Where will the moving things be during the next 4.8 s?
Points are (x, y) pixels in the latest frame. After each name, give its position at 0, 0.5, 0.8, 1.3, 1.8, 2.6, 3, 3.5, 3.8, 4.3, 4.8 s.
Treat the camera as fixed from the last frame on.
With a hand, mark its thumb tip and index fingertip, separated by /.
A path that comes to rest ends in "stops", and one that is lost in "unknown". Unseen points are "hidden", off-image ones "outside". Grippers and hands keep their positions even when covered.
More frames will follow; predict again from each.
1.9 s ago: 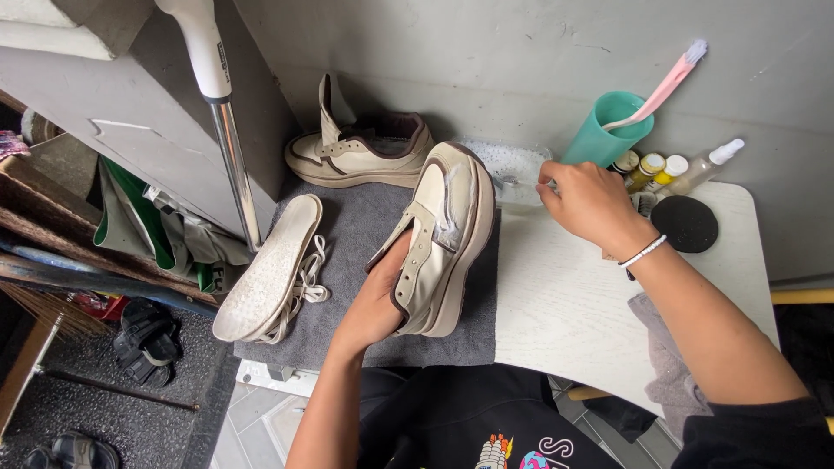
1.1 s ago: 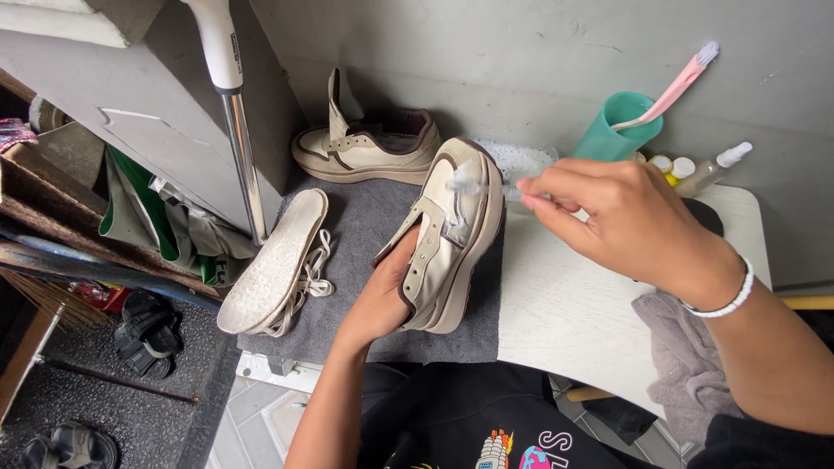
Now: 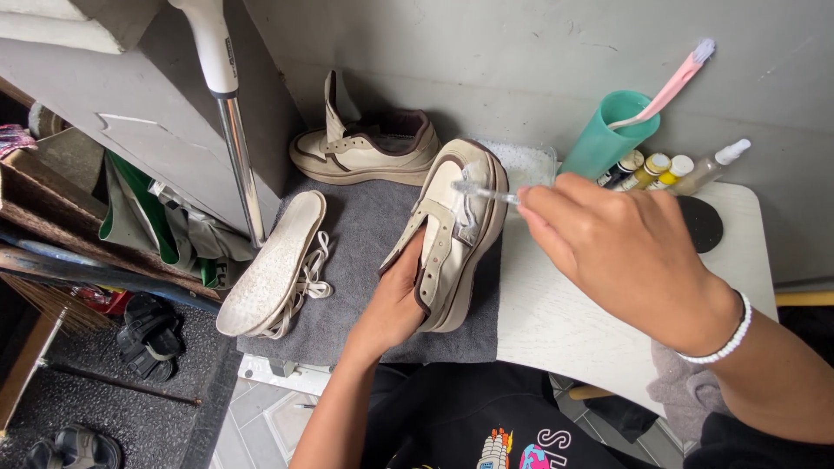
beige sneaker with brown trim: (451, 236) (466, 234) (466, 232) (448, 230) (453, 226) (455, 228) (456, 227) (461, 225) stops
clear toothbrush: (517, 199) (514, 209) (505, 220) (603, 109) (550, 173) (527, 173) (508, 187) (513, 183) (485, 218) (495, 213) (477, 225)
left hand: (445, 262)/(446, 217) (467, 269)/(454, 221) (471, 269)/(452, 211) (450, 253)/(441, 203) (459, 248)/(439, 198) (461, 254)/(444, 201) (467, 260)/(441, 207) (476, 261)/(439, 212) (486, 253)/(452, 215) (486, 256)/(455, 221) (485, 255)/(466, 233)
right hand: (527, 209)/(541, 209) (523, 215)/(545, 233) (520, 222)/(553, 248) (621, 115)/(629, 122) (561, 175)/(559, 172) (540, 182)/(541, 179) (520, 197)/(523, 192) (524, 191)/(528, 191) (504, 239)/(490, 225) (505, 227)/(502, 223) (497, 235)/(494, 241)

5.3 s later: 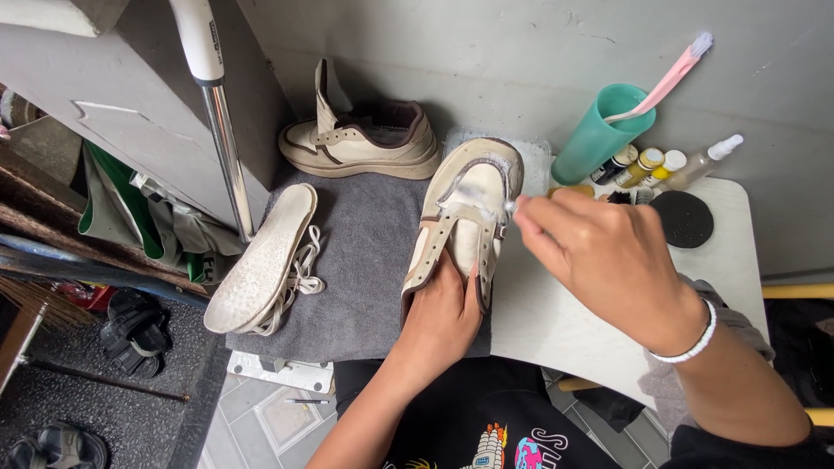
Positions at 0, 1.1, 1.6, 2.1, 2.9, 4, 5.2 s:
clear toothbrush: (513, 207) (524, 228) (537, 224) (541, 221) (545, 195) (524, 184) (494, 193)
left hand: (479, 263)/(447, 215) (480, 263)/(448, 215) (480, 260)/(448, 215) (473, 260)/(437, 207) (471, 263)/(432, 209) (482, 246)/(447, 214) (479, 253)/(448, 219)
right hand: (525, 211)/(539, 226) (538, 238)/(549, 241) (551, 235)/(555, 228) (553, 230)/(554, 224) (558, 203)/(576, 210) (535, 197)/(535, 204) (507, 207)/(503, 203)

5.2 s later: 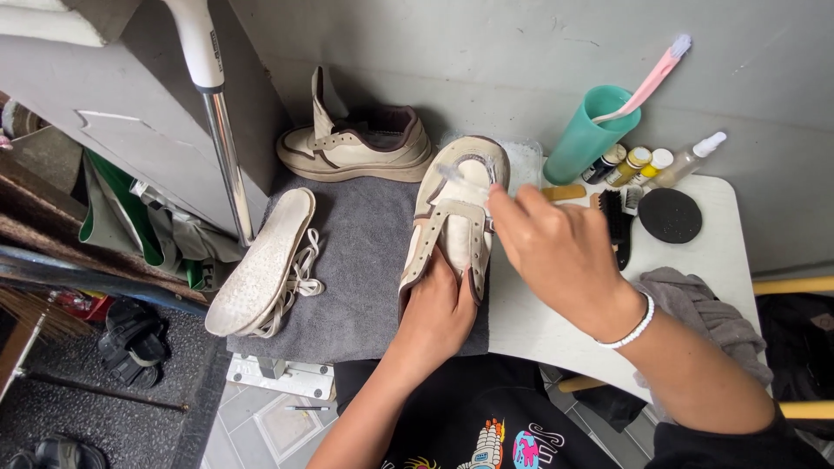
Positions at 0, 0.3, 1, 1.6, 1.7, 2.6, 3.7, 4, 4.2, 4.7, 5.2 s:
beige sneaker with brown trim: (452, 221) (456, 218) (451, 225) (416, 230) (417, 232) (396, 210) (440, 204) (440, 207) (440, 211) (439, 217) (444, 218)
clear toothbrush: (487, 191) (480, 206) (518, 184) (525, 182) (525, 175) (537, 200) (513, 154) (506, 162) (506, 171) (501, 177) (492, 189)
left hand: (474, 247)/(443, 217) (479, 251)/(448, 217) (472, 257)/(448, 241) (431, 269)/(388, 215) (435, 273)/(389, 222) (416, 255)/(381, 213) (470, 216)/(449, 211) (475, 218)/(460, 223) (474, 224)/(459, 234) (474, 246)/(462, 216) (481, 244)/(458, 220)
right hand: (500, 204)/(496, 201) (493, 219)/(492, 225) (530, 190)/(530, 199) (531, 186)/(529, 184) (536, 180)/(534, 178) (537, 208)/(539, 205) (527, 170)/(523, 172) (519, 178)/(515, 188) (523, 190)/(518, 200) (510, 194)/(516, 211) (501, 198)/(508, 217)

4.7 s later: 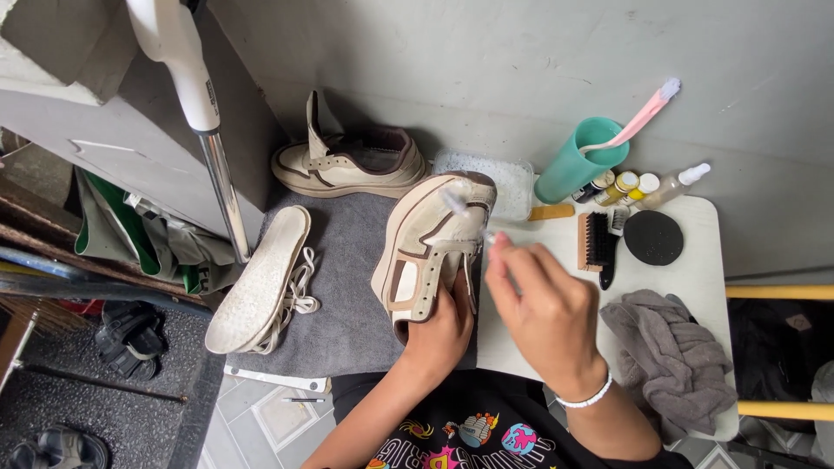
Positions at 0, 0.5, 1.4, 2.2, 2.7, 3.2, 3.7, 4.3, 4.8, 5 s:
clear toothbrush: (487, 232) (479, 242) (474, 246) (460, 264) (475, 259) (554, 214) (531, 206) (492, 222) (491, 223) (491, 229)
left hand: (464, 279)/(451, 252) (469, 279)/(448, 257) (467, 282)/(456, 257) (479, 290)/(458, 259) (469, 284)/(460, 260) (462, 279)/(453, 262) (463, 282)/(449, 259) (469, 283)/(451, 253) (469, 282)/(445, 246) (454, 293)/(460, 263)
right hand: (495, 248)/(501, 264) (487, 252)/(494, 269) (483, 256)/(494, 281) (471, 280)/(477, 284) (486, 263)/(502, 285) (564, 227)/(566, 230) (542, 216)/(538, 218) (504, 239)/(498, 235) (501, 239)/(498, 249) (497, 240)/(496, 251)

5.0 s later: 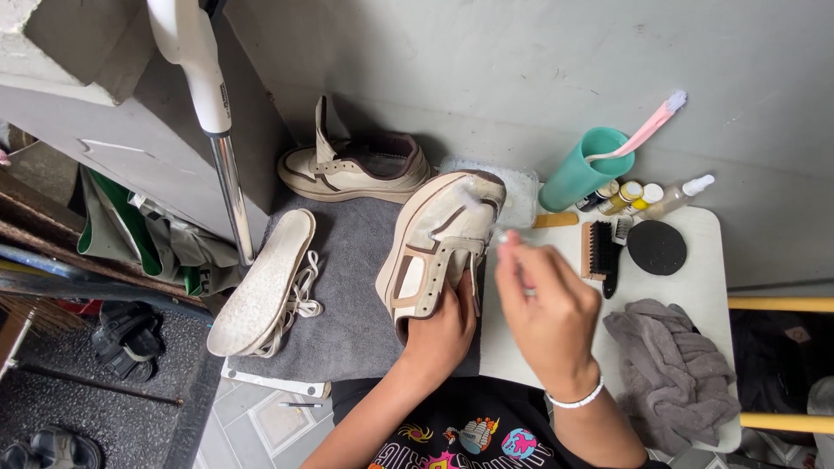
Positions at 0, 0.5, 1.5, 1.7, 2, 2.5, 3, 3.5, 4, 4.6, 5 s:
clear toothbrush: (500, 234) (465, 254) (459, 258) (479, 239) (461, 255) (476, 243) (462, 262) (489, 244) (472, 263) (481, 250) (481, 237)
left hand: (458, 297)/(466, 268) (475, 288)/(449, 249) (476, 287)/(464, 268) (472, 286)/(458, 267) (479, 279)/(470, 257) (484, 279)/(472, 258) (483, 287)/(469, 266) (459, 296)/(466, 269) (461, 294)/(461, 265) (459, 292)/(452, 263) (456, 288)/(444, 259)
right hand: (507, 245)/(506, 256) (473, 270)/(474, 278) (470, 272)/(480, 287) (487, 257)/(492, 252) (479, 280)/(471, 257) (484, 264)/(483, 249) (477, 277)/(479, 283) (502, 254)/(505, 263) (490, 273)/(489, 287) (493, 259)/(500, 274) (494, 244)/(497, 259)

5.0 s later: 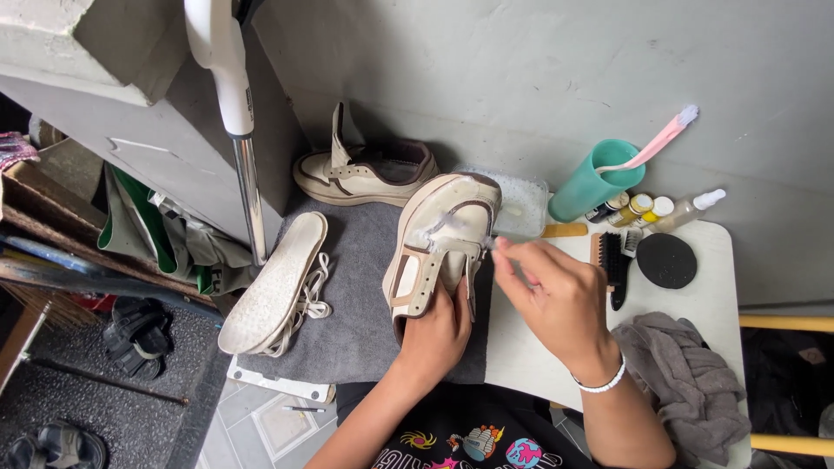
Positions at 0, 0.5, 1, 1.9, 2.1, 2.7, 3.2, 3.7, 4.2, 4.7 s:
beige sneaker with brown trim: (439, 250) (442, 251) (435, 247) (425, 236) (427, 238) (425, 240) (423, 240) (424, 240) (420, 237) (428, 240)
clear toothbrush: (490, 242) (481, 264) (514, 246) (473, 236) (465, 243) (537, 221) (532, 234) (499, 220) (432, 221) (502, 229)
left hand: (463, 293)/(453, 263) (465, 287)/(448, 259) (459, 282)/(437, 258) (449, 269)/(423, 243) (452, 272)/(425, 243) (450, 275)/(422, 246) (446, 276)/(420, 248) (451, 271)/(431, 261) (456, 273)/(435, 256) (450, 276)/(421, 244)
right hand: (502, 250)/(505, 264) (496, 271)/(499, 287) (513, 244)/(518, 259) (483, 245)/(484, 251) (477, 250)/(475, 259) (544, 229)/(543, 234) (534, 238)/(532, 243) (510, 233)/(504, 229) (440, 238)/(438, 249) (513, 245)/(508, 247)

